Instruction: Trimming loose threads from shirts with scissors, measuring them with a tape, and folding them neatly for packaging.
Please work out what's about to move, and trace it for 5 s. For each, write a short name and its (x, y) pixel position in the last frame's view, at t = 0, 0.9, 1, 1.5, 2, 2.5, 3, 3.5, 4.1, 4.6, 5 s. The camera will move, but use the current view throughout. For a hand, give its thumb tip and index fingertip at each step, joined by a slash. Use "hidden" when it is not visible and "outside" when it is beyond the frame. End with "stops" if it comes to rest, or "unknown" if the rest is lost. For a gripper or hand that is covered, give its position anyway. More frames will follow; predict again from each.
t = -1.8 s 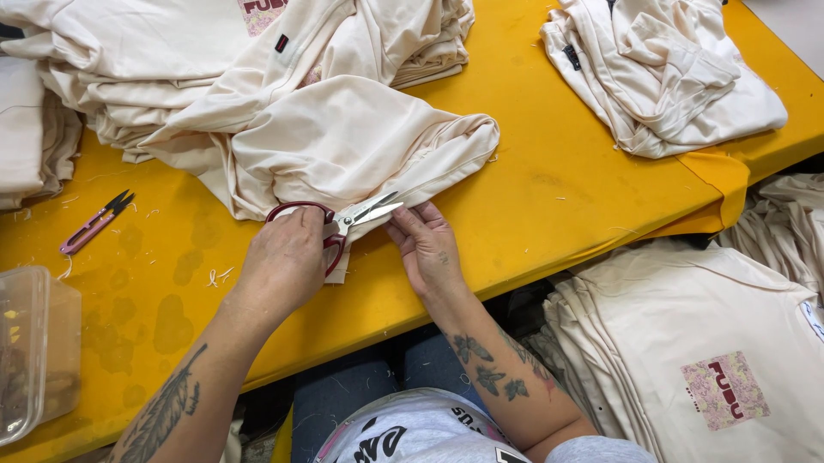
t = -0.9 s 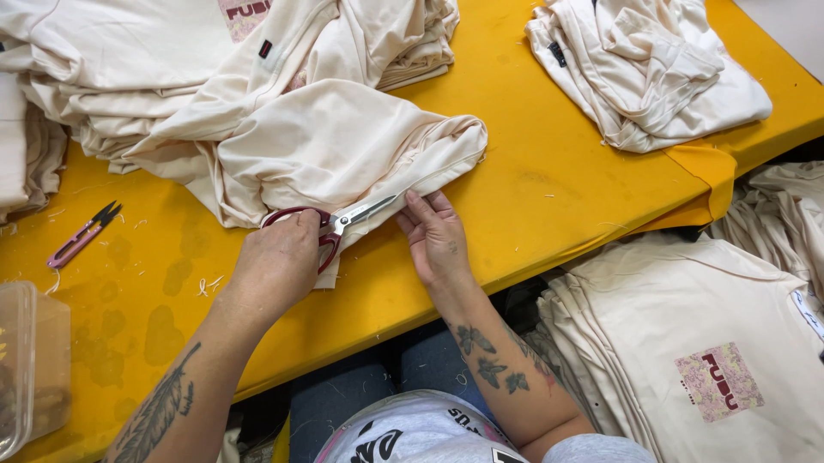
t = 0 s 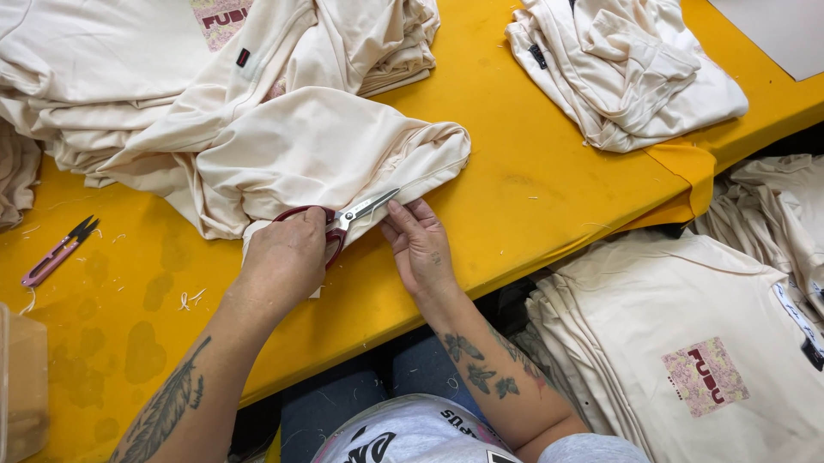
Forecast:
red-handled scissors: (337, 223) (357, 213) (356, 212) (329, 215) (207, 262) (176, 277) (127, 300) (128, 303) (258, 329) (310, 312) (224, 279)
cream FUBU T-shirt: (296, 135) (299, 134) (300, 134) (302, 134) (276, 150) (263, 154) (267, 162) (281, 166) (280, 166) (260, 164) (268, 163)
left hand: (317, 247)/(314, 233) (334, 236)/(335, 218) (332, 239)/(334, 221) (337, 240)/(327, 226) (242, 285)/(233, 267) (204, 297)/(201, 288) (128, 332)/(117, 314) (130, 325)/(114, 315) (261, 357)/(276, 319) (348, 334)/(326, 307) (267, 287)/(248, 281)
right hand: (392, 204)/(397, 191) (406, 195)/(412, 181) (406, 194)/(412, 180) (343, 232)/(352, 210) (406, 178)/(380, 185) (378, 191)/(363, 179) (414, 218)/(411, 241) (439, 245)/(439, 269) (373, 258)/(384, 261) (316, 241)/(301, 241) (379, 131)/(376, 110)

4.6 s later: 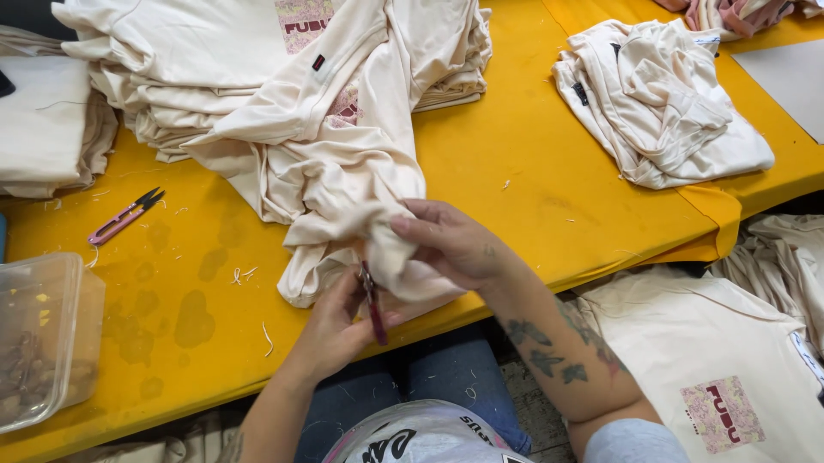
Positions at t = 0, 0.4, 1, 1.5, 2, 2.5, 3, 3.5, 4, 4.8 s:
red-handled scissors: (369, 293) (288, 255) (313, 285) (256, 272) (287, 266) (311, 258) (319, 256) (319, 255) (327, 249) (325, 251)
left hand: (403, 317)/(384, 291) (326, 268)/(309, 260) (339, 301)/(309, 293) (260, 294)/(252, 281) (282, 295)/(274, 266) (296, 289)/(297, 257) (300, 290)/(302, 257) (296, 291)/(301, 262) (305, 282)/(309, 248) (302, 283)/(304, 255)
right hand: (395, 224)/(377, 225) (448, 138)/(446, 121) (393, 206)/(448, 155) (399, 207)/(418, 181) (373, 228)/(383, 201) (371, 237)/(375, 219) (372, 237)/(376, 223) (377, 231)/(380, 218) (378, 230)/(383, 214) (398, 217)/(402, 203)

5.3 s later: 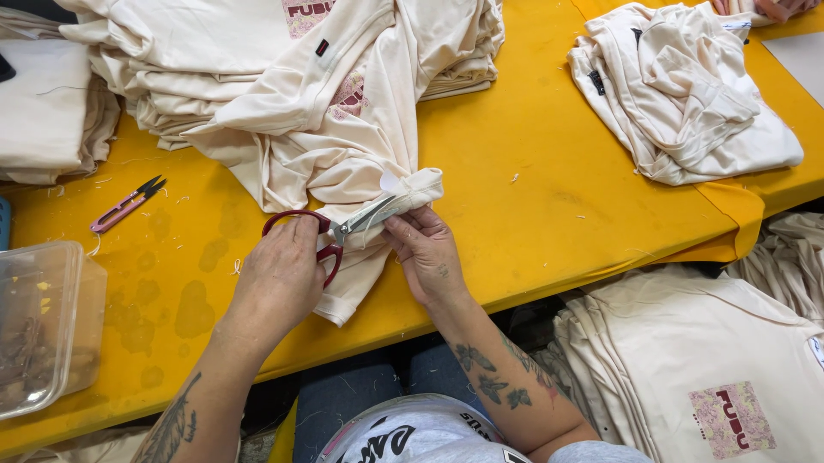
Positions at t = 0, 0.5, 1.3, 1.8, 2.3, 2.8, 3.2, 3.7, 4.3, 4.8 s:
red-handled scissors: (333, 233) (335, 234) (341, 234) (184, 244) (160, 276) (160, 276) (160, 276) (160, 276) (160, 276) (253, 231)
cream FUBU T-shirt: (348, 147) (347, 145) (347, 144) (361, 161) (378, 153) (387, 150) (396, 153) stops
left hand: (313, 264)/(316, 234) (307, 265)/(312, 244) (314, 260)/(321, 235) (183, 267)/(169, 261) (207, 240)/(194, 219) (318, 176)/(318, 180) (321, 161)/(327, 166) (301, 182)/(301, 169) (197, 245)/(185, 222) (255, 266)/(242, 242)
right hand: (386, 217)/(394, 198) (396, 212)/(401, 190) (388, 217)/(394, 199) (540, 172)/(520, 157) (558, 123)/(560, 98) (363, 149)/(359, 153) (383, 150)/(375, 150) (424, 139)/(417, 139) (378, 163)/(379, 148) (372, 174)/(379, 152)

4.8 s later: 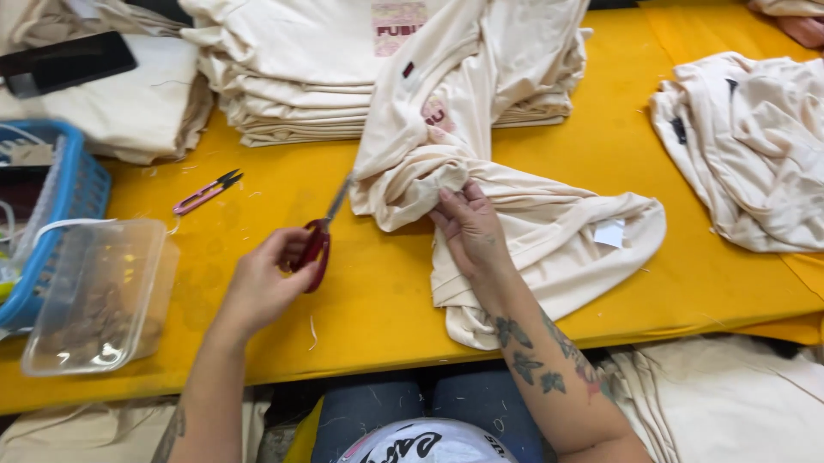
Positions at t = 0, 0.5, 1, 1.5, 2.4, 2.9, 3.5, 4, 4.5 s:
red-handled scissors: (322, 231) (391, 203) (392, 208) (382, 208) (361, 197) (254, 219) stops
cream FUBU T-shirt: (463, 174) (469, 170) (470, 172) (471, 170) (468, 170) (472, 168) (464, 176) (445, 212) (444, 188)
left hand: (317, 265)/(308, 241) (373, 230)/(377, 190) (365, 233)/(376, 201) (355, 230)/(363, 191) (346, 232)/(341, 197) (372, 208)/(365, 199) (273, 158)/(315, 199) (184, 164)/(241, 213) (247, 156)/(271, 170)
right hand: (440, 193)/(450, 172) (442, 194)/(447, 173) (442, 193)/(446, 174) (447, 189)/(447, 172) (457, 187)/(458, 176) (484, 172)/(462, 168) (464, 176)/(447, 179) (376, 311)/(363, 296) (549, 68)/(540, 84)

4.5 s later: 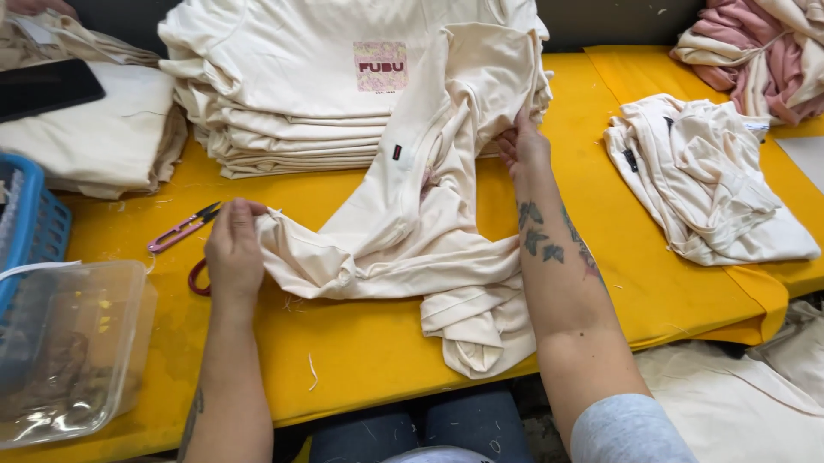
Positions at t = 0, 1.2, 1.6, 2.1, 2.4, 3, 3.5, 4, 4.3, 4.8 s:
red-handled scissors: (214, 268) (214, 268) (214, 268) (214, 268) (214, 268) (214, 268) (238, 260) (281, 274) (337, 279) (341, 276)
cream FUBU T-shirt: (431, 221) (424, 257) stops
left hand: (237, 199)/(259, 210) (331, 226)/(334, 222) (312, 220)/(316, 206) (385, 252)/(370, 218) (384, 249)/(382, 229) (372, 245)/(374, 245) (225, 285)/(213, 274) (274, 290)/(262, 278) (318, 300)/(313, 266) (319, 300)/(319, 270)
right hand: (522, 109)/(512, 122) (444, 212)/(447, 203) (411, 250)/(409, 242) (398, 255)/(408, 227) (398, 257)/(410, 227) (399, 258)/(414, 226) (395, 261)/(413, 235) (397, 258)/(409, 234) (400, 260)/(410, 232) (400, 258)/(414, 227)

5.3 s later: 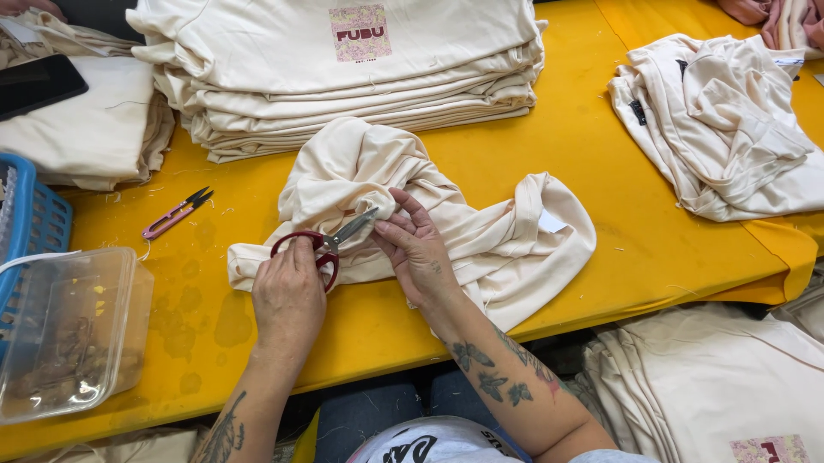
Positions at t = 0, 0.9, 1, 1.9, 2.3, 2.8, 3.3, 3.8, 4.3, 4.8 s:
red-handled scissors: (324, 246) (325, 244) (328, 244) (331, 247) (336, 247) (267, 226) (184, 261) (200, 255) (250, 295) (265, 283)
cream FUBU T-shirt: (408, 221) (409, 218) (408, 218) (407, 219) (408, 218) (416, 221) (400, 230) (399, 235) (409, 223) (405, 222)
left hand: (307, 270)/(305, 240) (315, 271)/(311, 244) (315, 272)/(311, 241) (314, 277)/(313, 245) (319, 278)/(320, 247) (267, 260)/(255, 241) (210, 275)/(201, 258) (215, 276)/(198, 255) (269, 302)/(254, 273) (256, 308)/(253, 261)
right hand: (378, 225)/(391, 191) (382, 222)/(397, 188) (383, 222)/(398, 188) (389, 221)/(407, 188) (389, 221)/(406, 187) (400, 217)/(415, 187) (416, 214)/(428, 201) (325, 281)/(332, 277) (324, 253)/(337, 232) (330, 253)/(346, 219)

